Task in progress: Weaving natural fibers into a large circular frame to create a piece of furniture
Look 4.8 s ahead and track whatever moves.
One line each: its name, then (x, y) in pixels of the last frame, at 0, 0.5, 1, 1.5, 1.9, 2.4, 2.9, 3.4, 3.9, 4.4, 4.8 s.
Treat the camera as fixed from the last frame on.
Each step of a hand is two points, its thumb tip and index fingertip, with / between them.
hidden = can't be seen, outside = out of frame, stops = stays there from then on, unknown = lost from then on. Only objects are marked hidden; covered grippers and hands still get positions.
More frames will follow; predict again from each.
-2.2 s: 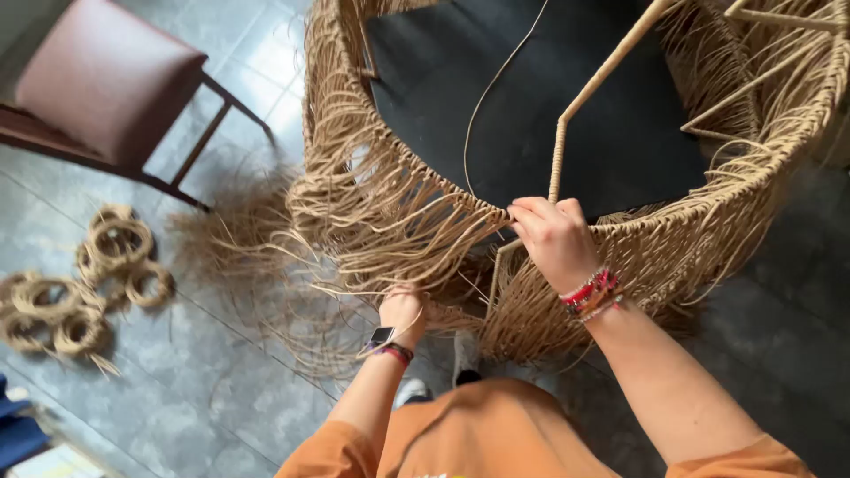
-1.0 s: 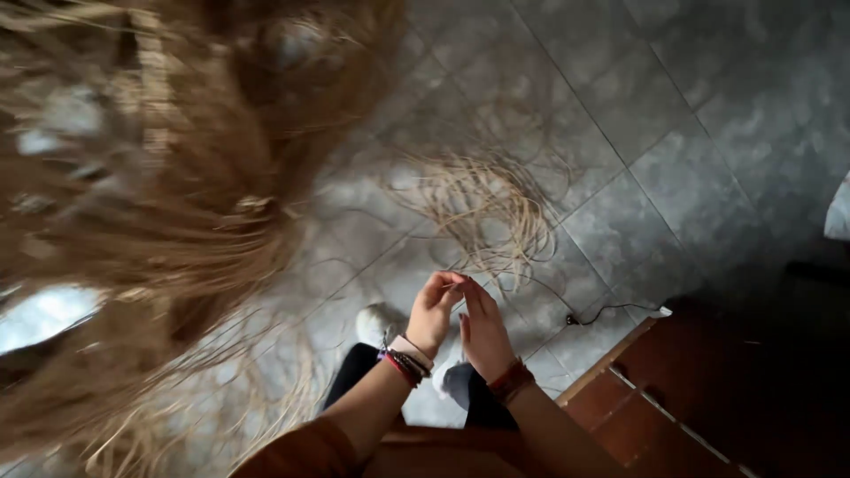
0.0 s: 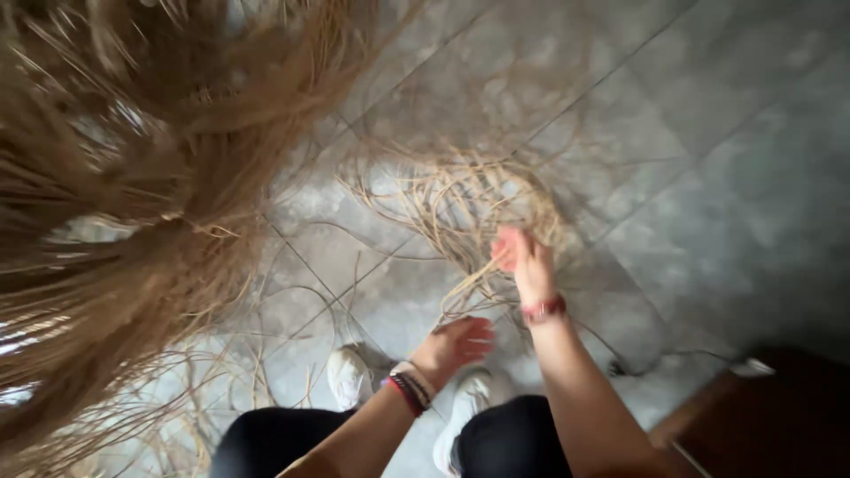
long tan fiber strand: (478, 275) outside outside hidden outside hidden hidden hidden hidden hidden hidden
left hand: (472, 322)/(489, 325) (776, 416)/(805, 357) outside outside unknown

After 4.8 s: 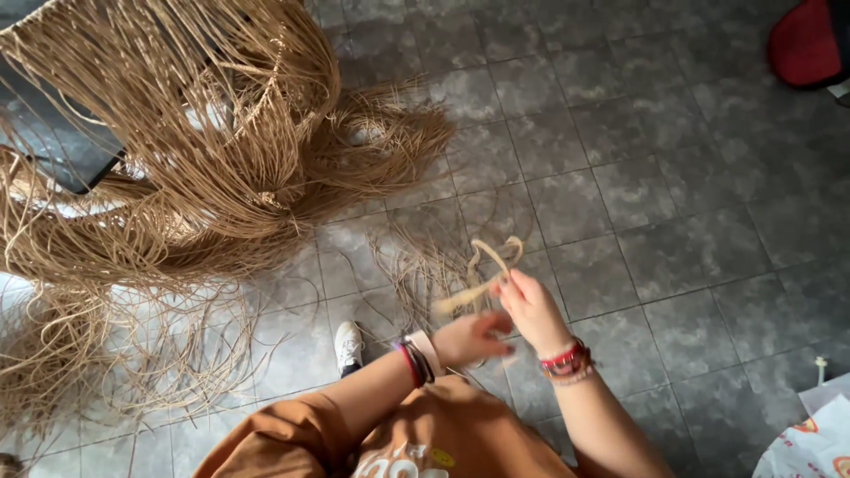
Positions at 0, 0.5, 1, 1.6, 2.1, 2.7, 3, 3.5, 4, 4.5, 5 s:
long tan fiber strand: (489, 266) (503, 248) (548, 253) (465, 206) (498, 238) (514, 252) (491, 247) (498, 250) (486, 185) (508, 273) (456, 295)
left hand: (510, 349)/(514, 329) (462, 252)/(479, 262) (424, 273)/(410, 264) (457, 234)/(462, 241) (452, 268)/(467, 282) (510, 342)/(523, 316) (514, 260)/(516, 274) (516, 327)/(532, 303) (499, 335)/(490, 340) (502, 304)/(504, 323) (418, 168)/(437, 182)
right hand: (498, 279)/(493, 295) (544, 296)/(533, 307) (586, 291)/(564, 292) (527, 352)/(535, 359) (547, 266)/(541, 260) (508, 277)/(502, 297) (494, 340)/(508, 360) (512, 296)/(502, 303) (518, 244)/(496, 243) (538, 247)/(508, 238) (523, 314)/(509, 332)

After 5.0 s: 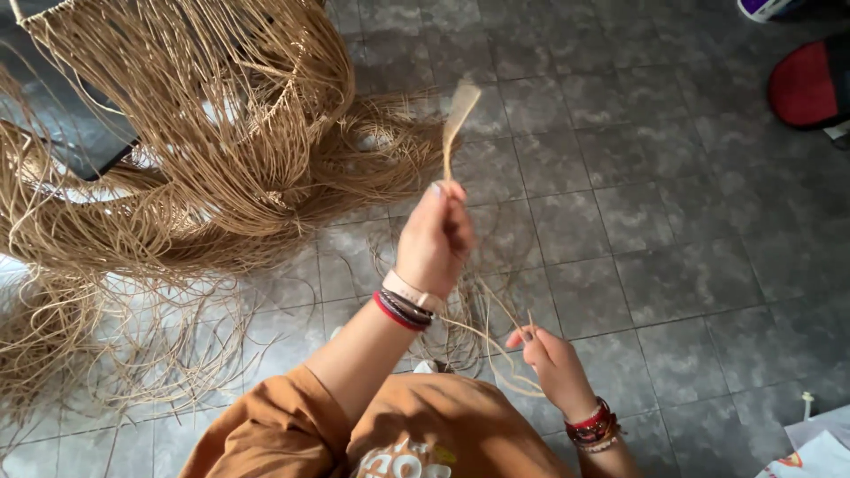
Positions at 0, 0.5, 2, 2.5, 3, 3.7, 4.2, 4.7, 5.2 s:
long tan fiber strand: (465, 312) (520, 346) (515, 350) (408, 285) (238, 247) (77, 182) (1, 76) (34, 72) (66, 89)
left hand: (440, 186)/(457, 201) (508, 274)/(525, 276) (517, 344)/(524, 276) (391, 332)/(361, 239) (206, 317)/(144, 234) (62, 235)/(66, 207) outside (5, 117)/(2, 108) outside/(4, 126)
right hand: (527, 335)/(512, 352) (557, 282)/(536, 263) (519, 318)/(514, 326) (449, 283)/(437, 286) (292, 236)/(281, 240) (86, 164)/(106, 171) (40, 42)/(56, 54) (65, 50)/(80, 60) (128, 71)/(145, 77)

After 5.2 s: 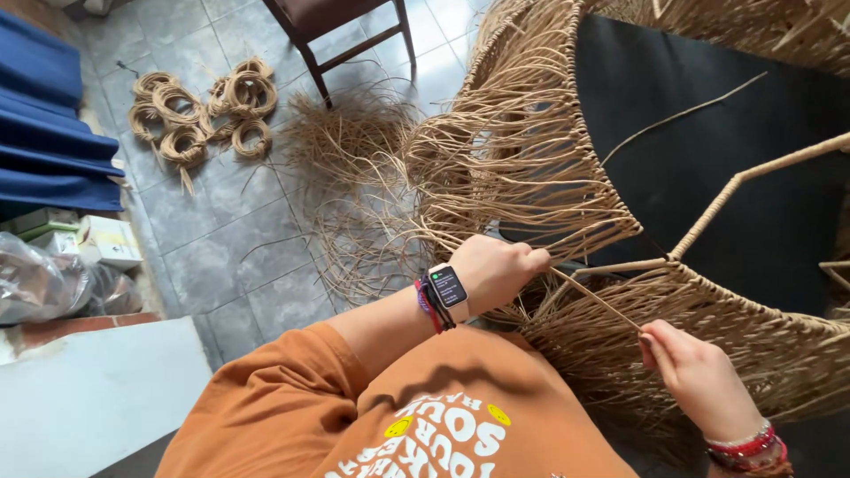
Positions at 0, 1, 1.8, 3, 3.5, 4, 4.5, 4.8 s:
long tan fiber strand: (595, 297) (649, 228) (638, 201) (641, 279) (625, 278) (620, 274) (603, 286) (599, 281)
left hand: (518, 266)/(528, 267) (585, 295)/(620, 286) (604, 302)/(639, 238) (637, 272)/(642, 266) (609, 310)/(623, 294) (610, 310)/(622, 295) (587, 330)/(576, 337) (572, 297)/(575, 310)
right hand: (645, 341)/(646, 356) (695, 233)/(677, 234) (670, 222)/(666, 217) (635, 301)/(633, 304) (619, 298)/(605, 302) (624, 303)/(611, 298) (606, 299)/(609, 290) (617, 291)/(611, 287)

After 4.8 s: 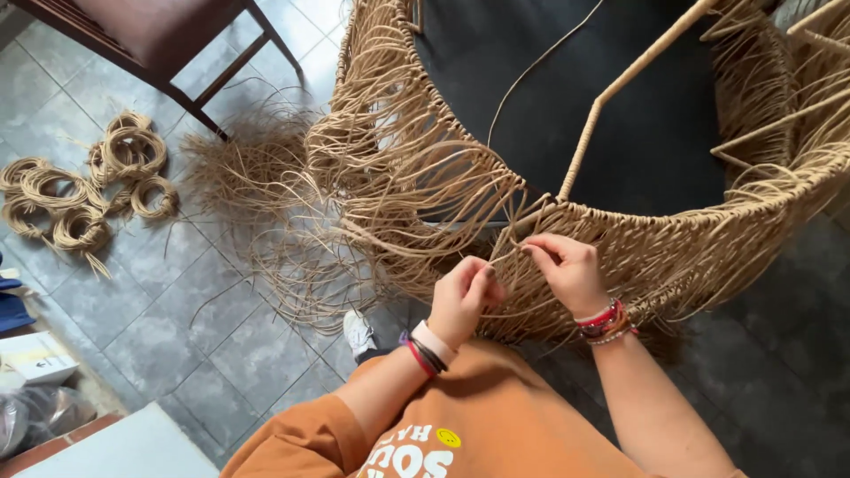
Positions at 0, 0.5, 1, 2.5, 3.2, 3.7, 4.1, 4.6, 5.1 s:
long tan fiber strand: (511, 243) (503, 247) (505, 256) (493, 252) (494, 245) (493, 250) (505, 240) (492, 274) (509, 227)
left hand: (491, 267)/(498, 278) (486, 282)/(483, 292) (498, 337)/(484, 340) (501, 300)/(502, 288) (514, 300)/(516, 298) (461, 330)/(450, 329) (515, 280)/(516, 287) (442, 323)/(429, 313) (503, 276)/(496, 273)
right hand: (530, 246)/(523, 244) (521, 256)/(512, 243) (521, 248)/(513, 241) (512, 245)/(504, 242) (526, 241)/(508, 235) (521, 239)/(503, 232) (514, 243)/(501, 233) (522, 264)/(515, 259) (513, 243)/(495, 237)

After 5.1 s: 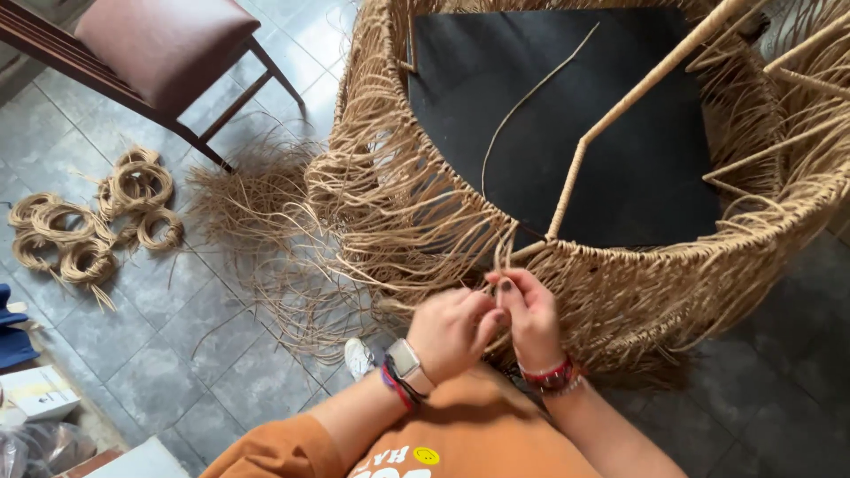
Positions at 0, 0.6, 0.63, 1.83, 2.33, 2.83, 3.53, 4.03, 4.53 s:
long tan fiber strand: (502, 266) (508, 262) (506, 261) (491, 265) (410, 299) hidden hidden hidden hidden
left hand: (497, 316)/(490, 312) (495, 150)/(507, 168) (494, 148)/(502, 166) (464, 295)/(475, 302) (332, 300)/(325, 299) outside outside (466, 469)/(473, 471) outside
right hand: (507, 281)/(489, 274) (524, 292)/(513, 283) (522, 294)/(510, 288) (517, 229)/(523, 225) (514, 322)/(522, 300) outside outside (489, 472)/(492, 477) outside

